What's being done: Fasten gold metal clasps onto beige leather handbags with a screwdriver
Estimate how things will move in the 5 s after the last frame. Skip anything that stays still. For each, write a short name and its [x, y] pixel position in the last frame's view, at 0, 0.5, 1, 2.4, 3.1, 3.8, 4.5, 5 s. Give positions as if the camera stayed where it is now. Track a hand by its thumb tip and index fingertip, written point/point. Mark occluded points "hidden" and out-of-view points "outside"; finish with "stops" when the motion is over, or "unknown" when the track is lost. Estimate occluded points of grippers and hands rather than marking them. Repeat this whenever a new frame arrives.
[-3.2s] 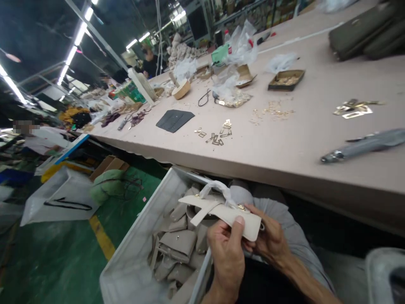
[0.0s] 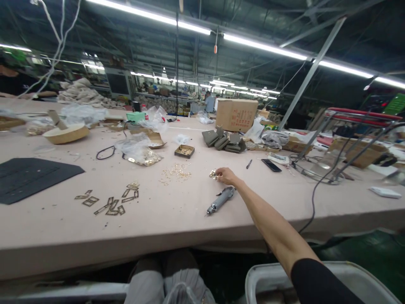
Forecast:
gold clasp front plate: hidden [215, 176] [204, 194] outside outside outside stops
right hand: [218, 179]/[216, 177] [218, 183]/[217, 181] [205, 198]/[200, 192] outside outside outside outside outside

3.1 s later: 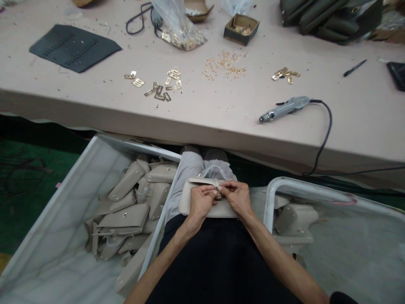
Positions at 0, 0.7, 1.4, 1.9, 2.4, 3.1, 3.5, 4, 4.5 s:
left hand: [220, 190]/[217, 189] [220, 187]/[216, 195] [222, 188]/[216, 193] [221, 189]/[217, 193] [217, 185]/[217, 189] [223, 182]/[223, 184] [222, 183]/[222, 187] [224, 184]/[223, 186] [220, 181]/[222, 187]

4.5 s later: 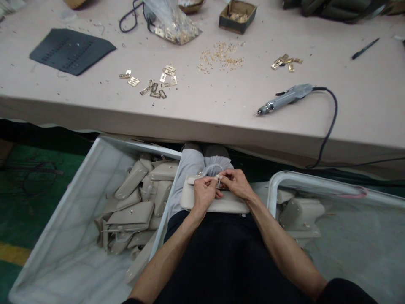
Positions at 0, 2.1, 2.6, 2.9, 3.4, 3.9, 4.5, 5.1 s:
beige leather handbag: [215, 199] [195, 187] [195, 187] [195, 187] [195, 187] [205, 194] [211, 196] [211, 196]
gold clasp backing plate: hidden hidden hidden hidden [169, 93] [168, 99] [218, 174] [214, 175]
left hand: [219, 177]/[221, 182] [214, 184]/[208, 180] unknown
right hand: [218, 177]/[217, 180] [208, 162]/[212, 168] [157, 94]/[161, 89] [160, 93]/[161, 88] [170, 94]/[174, 91] [168, 102]/[173, 107] [219, 172]/[219, 168] [215, 172]/[215, 172]

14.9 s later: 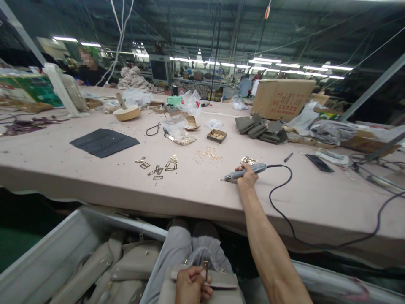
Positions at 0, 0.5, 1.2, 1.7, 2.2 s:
beige leather handbag: [202, 289] [204, 288] [204, 303] stops
gray electric screwdriver: [246, 172] [245, 172] [233, 238] [227, 244] [222, 250]
right hand: [243, 162]/[248, 166] [243, 163]/[248, 166] [223, 230]/[229, 229] [215, 235]/[220, 235] [206, 246]/[211, 244]

